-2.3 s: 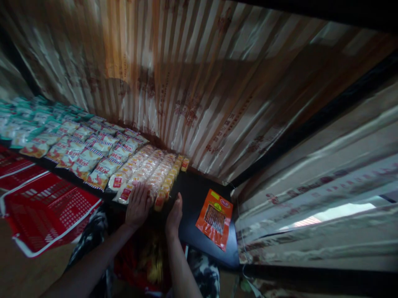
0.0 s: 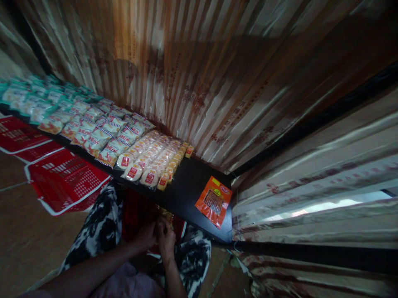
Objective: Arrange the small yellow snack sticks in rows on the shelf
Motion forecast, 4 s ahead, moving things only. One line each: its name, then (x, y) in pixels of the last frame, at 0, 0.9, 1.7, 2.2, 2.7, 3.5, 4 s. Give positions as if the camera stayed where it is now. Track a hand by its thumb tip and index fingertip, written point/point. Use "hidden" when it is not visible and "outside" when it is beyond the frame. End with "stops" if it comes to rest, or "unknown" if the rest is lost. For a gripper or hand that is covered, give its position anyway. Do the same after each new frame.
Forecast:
small yellow snack stick packet: hidden (162, 218) (170, 215) (172, 213) (174, 210) (180, 213) (177, 211)
left hand: (156, 232)/(161, 225) (159, 229)/(161, 220) (166, 226)/(166, 212) (168, 222)/(168, 211) (171, 219)/(170, 207) (174, 221)/(176, 209) (171, 218)/(173, 207)
right hand: (161, 223)/(159, 218) (164, 222)/(165, 212) (172, 220)/(174, 209) (173, 218)/(176, 207) (176, 216)/(178, 205) (184, 218)/(183, 209) (182, 215)/(180, 207)

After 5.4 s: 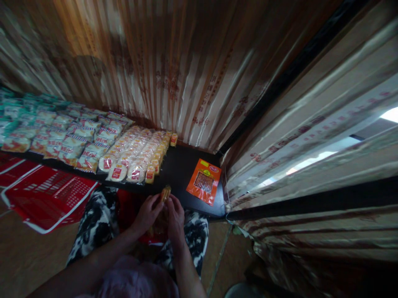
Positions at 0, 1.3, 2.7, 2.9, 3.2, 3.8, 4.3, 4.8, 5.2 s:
small yellow snack stick packet: (165, 195) (162, 195) (165, 185) (166, 185) (166, 185) (168, 181) (171, 174) (172, 168) (173, 163)
left hand: (162, 202)/(163, 196) (159, 201)/(162, 196) (162, 192)/(163, 184) (160, 192)/(163, 185) (161, 192)/(164, 186) (164, 188)/(165, 182) (166, 181)/(169, 176) (169, 175)/(172, 172) (170, 173)/(172, 169)
right hand: (170, 200)/(167, 195) (173, 198)/(171, 193) (168, 191)/(164, 187) (167, 190)/(163, 188) (167, 190)/(166, 187) (169, 189)/(169, 183) (171, 182)/(171, 177) (173, 175)/(174, 170) (174, 170)/(175, 166)

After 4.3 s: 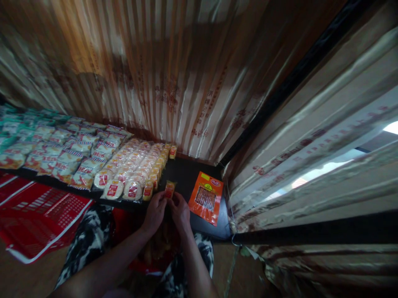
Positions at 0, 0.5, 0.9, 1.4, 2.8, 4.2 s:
small yellow snack stick packet: (169, 190) (171, 184) (172, 178) (173, 171) (173, 158) (173, 154)
left hand: (165, 199)/(167, 193) (167, 192)/(170, 188) (169, 189)/(171, 184) (173, 182)/(177, 179) (175, 165)/(179, 163) (175, 164)/(176, 157)
right hand: (170, 199)/(170, 194) (172, 191)/(172, 185) (172, 186)/(173, 181) (175, 178)/(175, 174) (175, 164)/(176, 160) (175, 162)/(175, 159)

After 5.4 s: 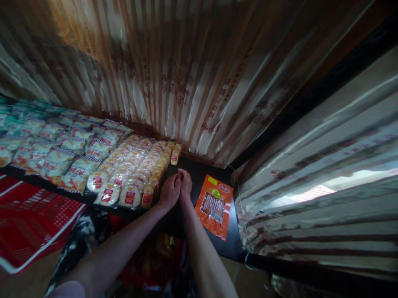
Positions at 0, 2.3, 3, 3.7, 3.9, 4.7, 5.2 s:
small yellow snack stick packet: hidden hidden (144, 260) (145, 261) (144, 262) (145, 266) (145, 272)
left hand: (178, 180)/(181, 176) (145, 260)/(147, 256) (146, 254)/(147, 252) (146, 258)/(146, 253) (145, 259)/(145, 254) (150, 259)/(149, 265) (150, 265)/(148, 273)
right hand: (181, 178)/(177, 171) (154, 258)/(148, 251) (153, 255)/(151, 248) (154, 258)/(154, 246) (154, 257)/(154, 247) (155, 254)/(154, 256) (154, 255)/(153, 258)

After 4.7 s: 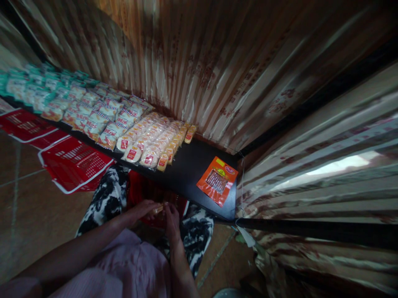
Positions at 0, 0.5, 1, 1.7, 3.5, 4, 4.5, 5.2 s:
small yellow snack stick packet: (157, 209) (157, 212) (157, 212) (162, 213) (170, 202) (170, 200) (169, 198) (171, 190)
left hand: (162, 204)/(159, 210) (162, 207)/(159, 214) (162, 205)/(160, 214) (164, 204)/(163, 220) (169, 201)/(167, 201) (167, 197)/(166, 199) (167, 195)/(166, 197) (170, 188)/(167, 191)

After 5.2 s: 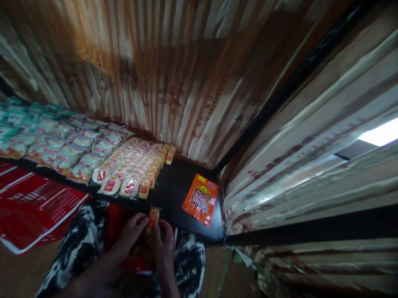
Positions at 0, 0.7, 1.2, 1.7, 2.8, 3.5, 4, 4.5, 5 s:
small yellow snack stick packet: (153, 219) (155, 211) (156, 207) (159, 204) (166, 191) (168, 185) (168, 179) (169, 175) (169, 173)
left hand: (151, 218)/(149, 222) (153, 211)/(152, 215) (154, 207)/(153, 209) (155, 205)/(155, 204) (162, 200)/(163, 193) (164, 196)/(166, 187) (169, 191)/(169, 184) (169, 188)/(169, 182) (169, 185)/(169, 180)
right hand: (158, 226)/(157, 223) (159, 217)/(157, 216) (161, 212)/(158, 212) (162, 209)/(160, 208) (167, 197)/(168, 193) (169, 190)/(169, 186) (169, 187)/(171, 181) (170, 182)/(172, 177) (171, 179)/(173, 174)

